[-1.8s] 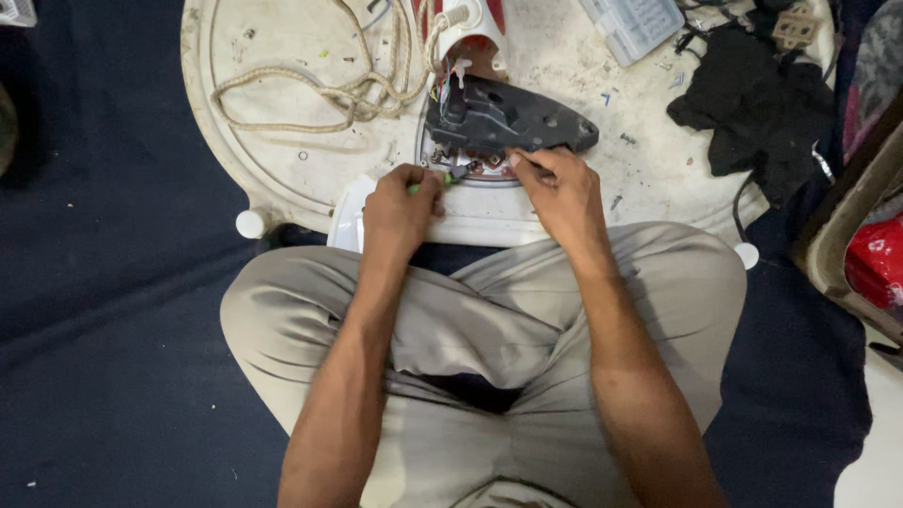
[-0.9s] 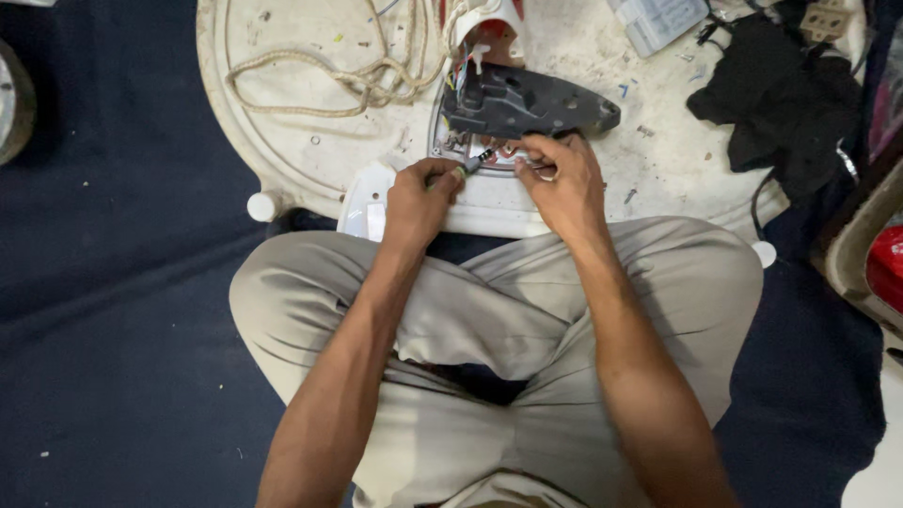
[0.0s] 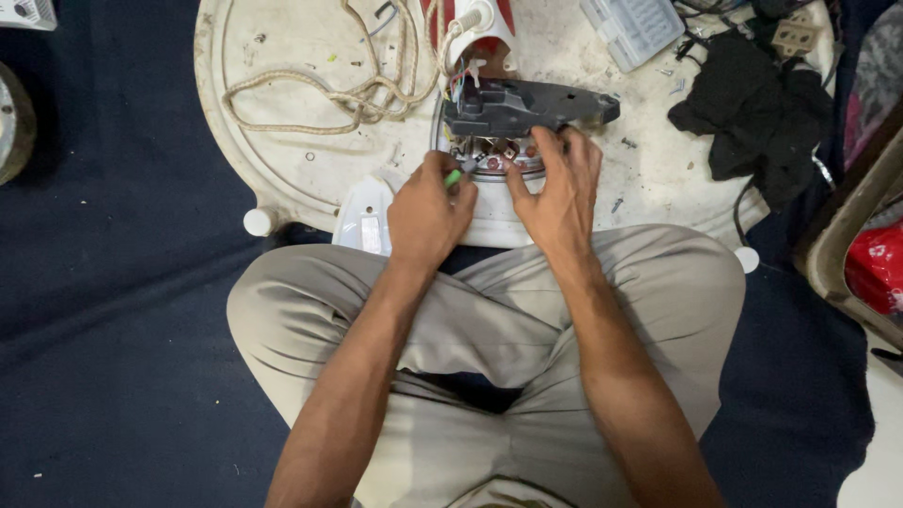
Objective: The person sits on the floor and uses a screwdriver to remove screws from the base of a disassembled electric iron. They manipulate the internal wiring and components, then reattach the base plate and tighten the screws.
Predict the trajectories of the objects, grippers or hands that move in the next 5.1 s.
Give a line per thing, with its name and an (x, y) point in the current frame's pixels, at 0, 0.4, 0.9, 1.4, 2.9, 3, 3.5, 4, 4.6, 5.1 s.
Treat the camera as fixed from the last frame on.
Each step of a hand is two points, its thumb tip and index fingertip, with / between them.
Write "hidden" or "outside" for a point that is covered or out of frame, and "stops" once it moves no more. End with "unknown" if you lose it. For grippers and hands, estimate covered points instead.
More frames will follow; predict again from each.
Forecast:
green-handled screwdriver: (457, 174) (464, 162) (460, 89) (434, 70) (414, 86) (417, 87) (405, 97) (413, 98) (384, 94) (390, 59)
black plastic iron cover: (525, 109) (527, 100) (537, 73) (531, 40) (480, 20) (483, 24) (443, 24) (458, 30) (452, 49) (510, 4)
left hand: (467, 178)/(450, 167) (485, 169)/(462, 146) (472, 106)/(452, 81) (453, 85)/(428, 65) (447, 86)/(417, 84) (448, 88)/(418, 82) (448, 82)/(432, 91) (458, 81)/(437, 96) (424, 87)/(405, 103) (411, 63)/(415, 75)
right hand: (511, 169)/(536, 126) (492, 177)/(539, 109) (482, 201)/(519, 137) (477, 211)/(528, 149) (478, 215)/(544, 149) (476, 215)/(547, 148) (486, 211)/(564, 141) (486, 210)/(564, 143) (481, 203)/(551, 130) (483, 206)/(557, 132)

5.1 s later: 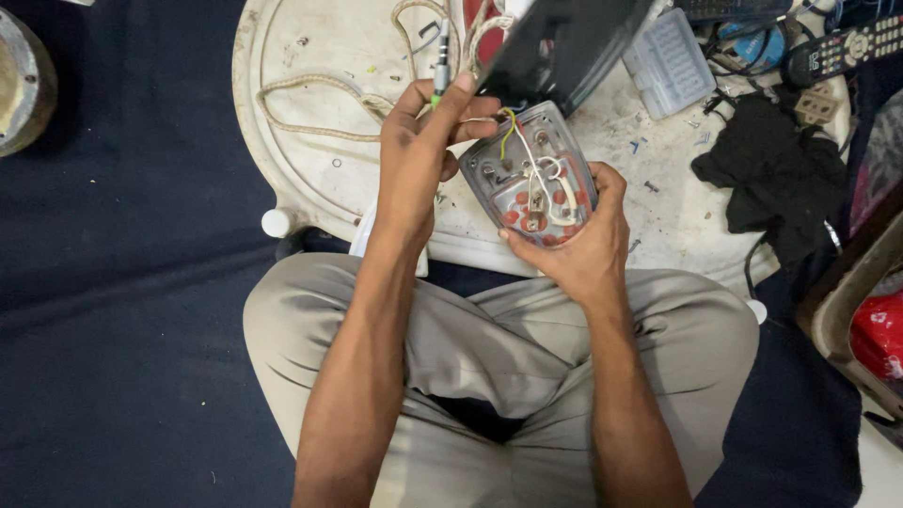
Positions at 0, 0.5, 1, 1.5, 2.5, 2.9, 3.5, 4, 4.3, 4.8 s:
green-handled screwdriver: (440, 82) (496, 129) (458, 84) (507, 87) (546, 110) (544, 101) (545, 99) (545, 101) (560, 111) (583, 120)
black plastic iron cover: (567, 45) (548, 99) (548, 100) (578, 109) (583, 134) (585, 131) (584, 132) (584, 136) (586, 133) (593, 134)
metal iron soleplate with wiring: (532, 176) (534, 170) (524, 162) (541, 162) (549, 175) (550, 173) (544, 175) stops
left hand: (462, 88)/(461, 100) (503, 151)/(502, 105) (482, 87)/(485, 66) (527, 98)/(528, 76) (580, 143)/(571, 121) (574, 137)/(572, 114) (575, 136)/(576, 110) (573, 138)/(583, 110) (585, 157)/(599, 130) (616, 152)/(589, 128)
right hand: (507, 233)/(590, 170) (500, 219)/(585, 161) (488, 208)/(569, 160) (490, 198)/(566, 149) (498, 197)/(573, 147) (497, 197)/(576, 145) (499, 200)/(574, 147) (498, 198)/(572, 148) (499, 199)/(572, 150) (503, 198)/(584, 144)

